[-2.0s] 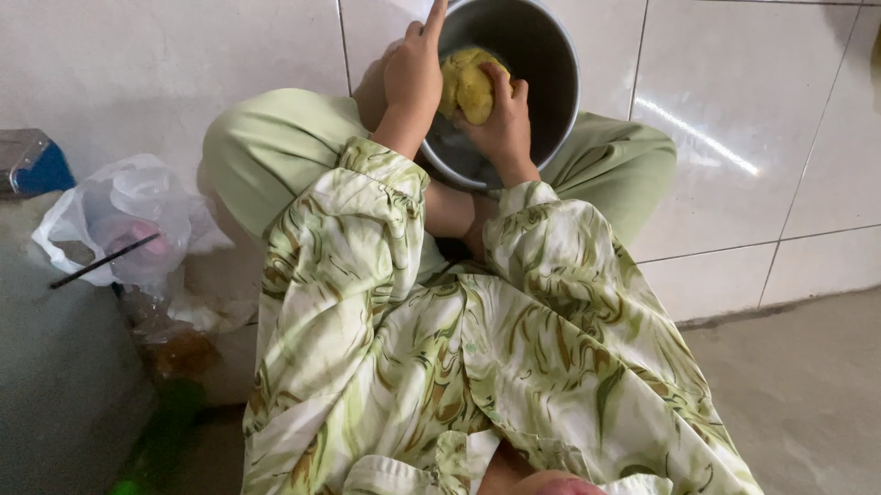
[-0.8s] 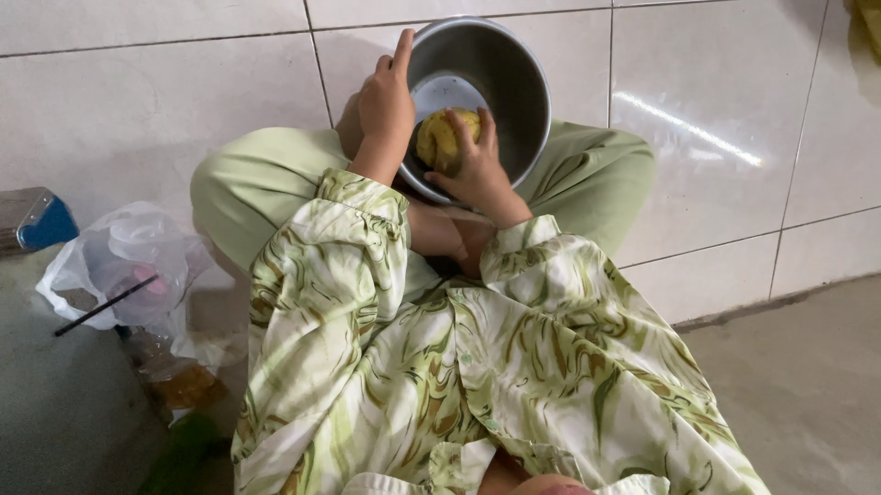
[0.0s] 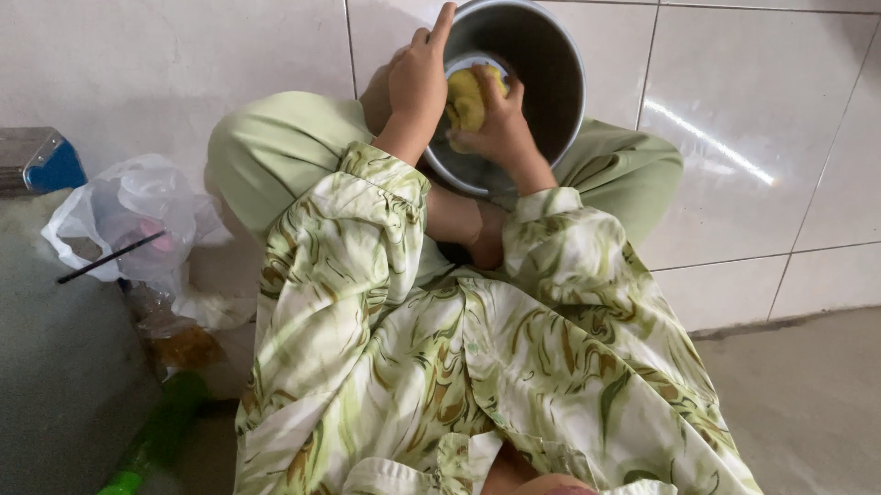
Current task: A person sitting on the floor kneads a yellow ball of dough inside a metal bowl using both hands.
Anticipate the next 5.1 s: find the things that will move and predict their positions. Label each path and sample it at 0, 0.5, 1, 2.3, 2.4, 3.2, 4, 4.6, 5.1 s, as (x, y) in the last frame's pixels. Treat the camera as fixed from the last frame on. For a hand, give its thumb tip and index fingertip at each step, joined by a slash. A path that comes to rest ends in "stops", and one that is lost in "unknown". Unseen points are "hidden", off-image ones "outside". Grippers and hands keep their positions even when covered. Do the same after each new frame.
yellow dough ball: (474, 99) (474, 103) (476, 100) (463, 97) (463, 100) (475, 93) (481, 117) (486, 128) (451, 122)
round metal bowl: (497, 96) (497, 103) (499, 99) (497, 99) (498, 100) (485, 97) (479, 102) (456, 99) (459, 105)
left hand: (433, 60)/(449, 3) (429, 65)/(448, 8) (437, 64)/(447, 22) (437, 68)/(449, 18) (439, 72)/(447, 24) (481, 120)/(506, 85) (511, 95)/(492, 88) (498, 59)/(482, 86) (496, 91)/(462, 87)
right hand: (458, 138)/(476, 65) (472, 99)/(486, 59) (465, 126)/(475, 76) (450, 84)/(471, 64) (458, 78)/(478, 70) (557, 82)/(572, 61) (549, 91)/(571, 60) (533, 95)/(552, 61) (535, 99)/(552, 64)

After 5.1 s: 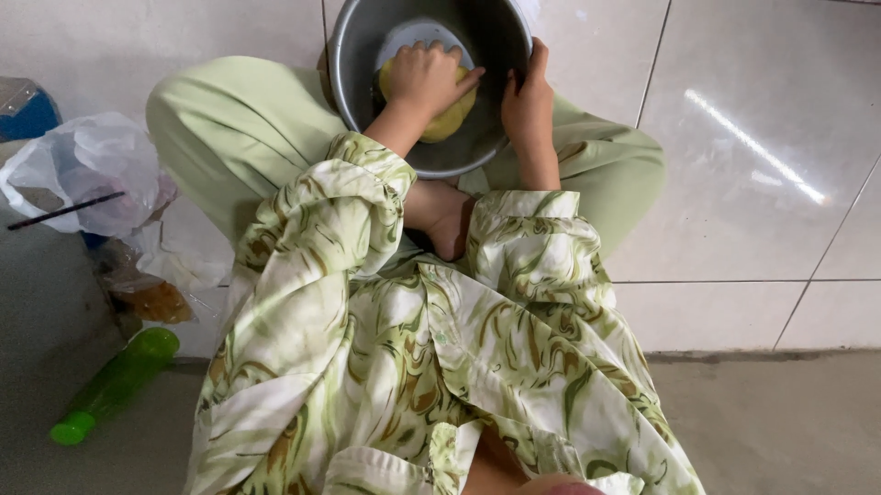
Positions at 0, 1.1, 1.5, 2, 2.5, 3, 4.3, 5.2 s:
yellow dough ball: (429, 98) (439, 84) (441, 94) (434, 86) (432, 77) (433, 90) (440, 92) (416, 80)
round metal bowl: (432, 78) (436, 74) (435, 76) (436, 81) (436, 79) (440, 82) (442, 77) (451, 79)
left hand: (479, 67)/(443, 60) (464, 86)/(464, 42) (429, 84)/(439, 47) (429, 19)/(423, 38) (476, 98)/(439, 31) (459, 82)/(458, 55) (416, 8)/outside (395, 11)/outside
right hand: (516, 78)/(533, 39) (519, 77)/(533, 39) (519, 77)/(533, 39) (519, 79)/(532, 41) (521, 75)/(536, 39) (526, 83)/(540, 46) (438, 95)/(450, 48) (422, 116)/(435, 100)

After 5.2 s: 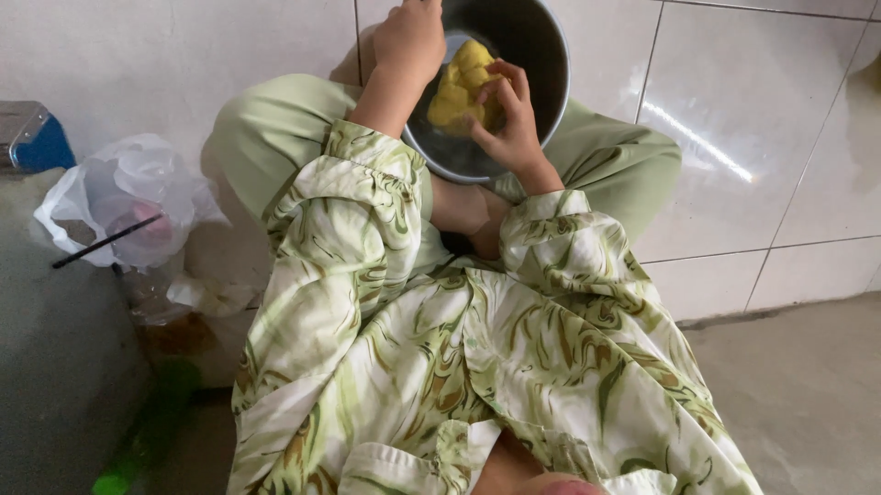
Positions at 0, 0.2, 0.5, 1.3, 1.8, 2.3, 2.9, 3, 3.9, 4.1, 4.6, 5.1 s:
yellow dough ball: (464, 87) (479, 84) (475, 81) (463, 94) (467, 85) (465, 96) (476, 108) (473, 107) (465, 95) (456, 86) (483, 87) (465, 75)
left hand: (429, 22)/(430, 6) (427, 28)/outside (437, 41)/outside (426, 32)/outside (431, 16)/outside (433, 16)/outside (436, 18)/outside (435, 19)/outside (434, 20)/outside (435, 22)/outside (434, 13)/outside (428, 18)/outside
right hand: (469, 121)/(483, 105) (453, 133)/(485, 64) (452, 117)/(468, 55) (447, 112)/(453, 71) (447, 102)/(452, 65) (441, 123)/(448, 77) (455, 143)/(459, 102) (444, 141)/(455, 92) (456, 131)/(482, 76) (437, 120)/(456, 58) (487, 108)/(501, 94) (439, 75)/(481, 16)

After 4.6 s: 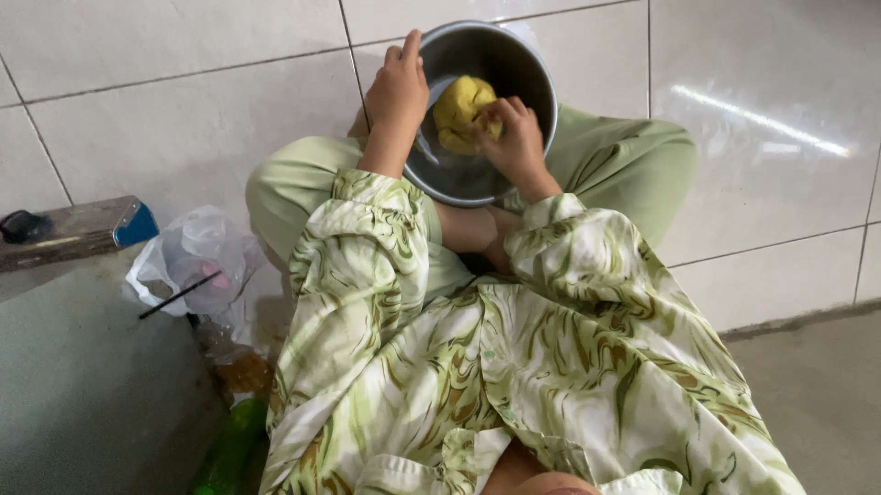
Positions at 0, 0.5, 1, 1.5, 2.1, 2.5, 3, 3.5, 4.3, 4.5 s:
yellow dough ball: (467, 114) (457, 107) (455, 118) (466, 102) (455, 98) (470, 123) (480, 110) (450, 126) (467, 121) (469, 130)
right hand: (474, 132)/(484, 117) (435, 112)/(460, 54) (448, 152)/(443, 89) (485, 137)/(488, 108) (437, 110)/(445, 91) (450, 157)/(467, 91) (467, 140)/(490, 102) (433, 155)/(448, 95) (457, 140)/(463, 95) (470, 143)/(467, 100)

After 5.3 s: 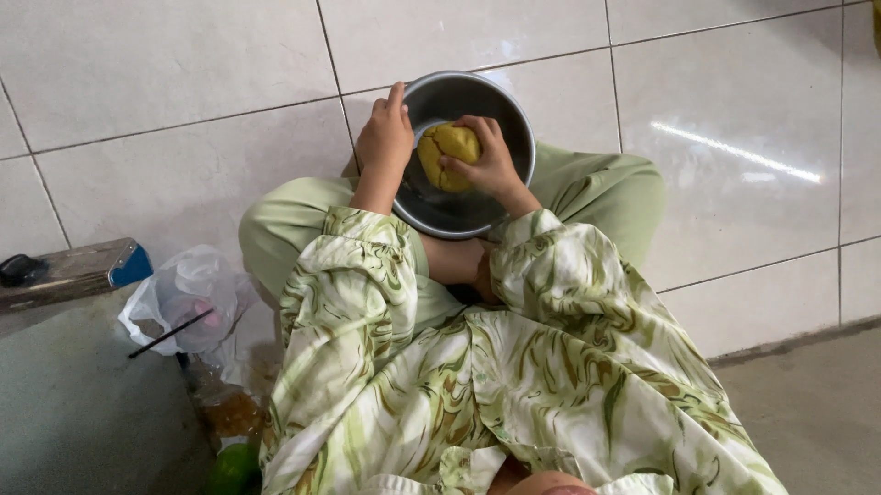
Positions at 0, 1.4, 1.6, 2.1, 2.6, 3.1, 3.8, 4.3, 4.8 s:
yellow dough ball: (449, 157) (459, 182) (456, 174) (465, 167) (434, 175) (457, 172) (449, 154) (453, 179) (442, 155)
left hand: (401, 110)/(399, 86) (398, 160)/(389, 112) (399, 160)/(389, 113) (396, 163)/(389, 114) (401, 159)/(389, 112) (401, 157)/(390, 111) (396, 164)/(387, 114) (399, 160)/(391, 113) (401, 157)/(392, 111)
right hand: (445, 163)/(457, 124) (460, 203)/(461, 164) (451, 197)/(452, 150) (465, 194)/(486, 156) (423, 200)/(429, 156) (482, 177)/(487, 157) (446, 168)/(460, 127) (449, 213)/(444, 159) (435, 164)/(448, 129)

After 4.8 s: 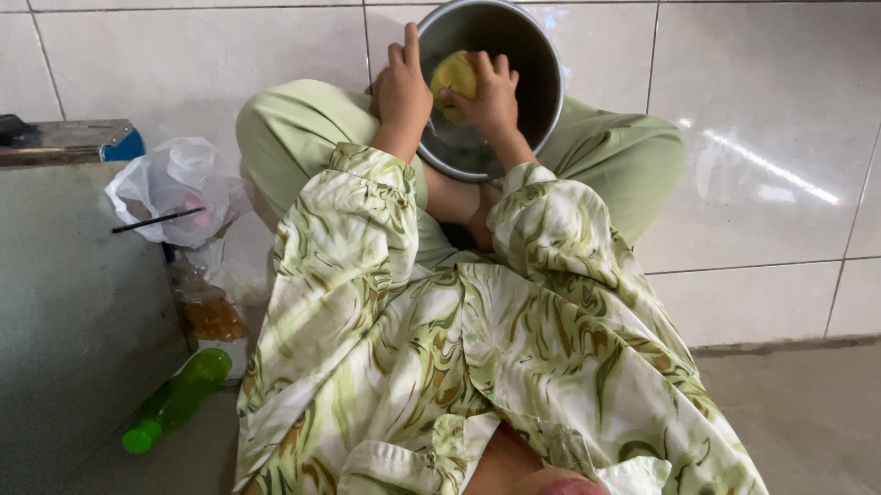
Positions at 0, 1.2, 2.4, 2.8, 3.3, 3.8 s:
yellow dough ball: (457, 85) (471, 98) (463, 101) (471, 104) (479, 108) (486, 106)
round metal bowl: (482, 89) (478, 90) (466, 94) stops
left hand: (415, 81)/(412, 24) (470, 82)/(475, 41) (476, 82)/(461, 36) (493, 106)/(488, 62) (439, 99)/(452, 62) (497, 121)/(499, 80)
right hand: (448, 94)/(468, 57) (470, 133)/(473, 65) (524, 88)/(548, 50) stops

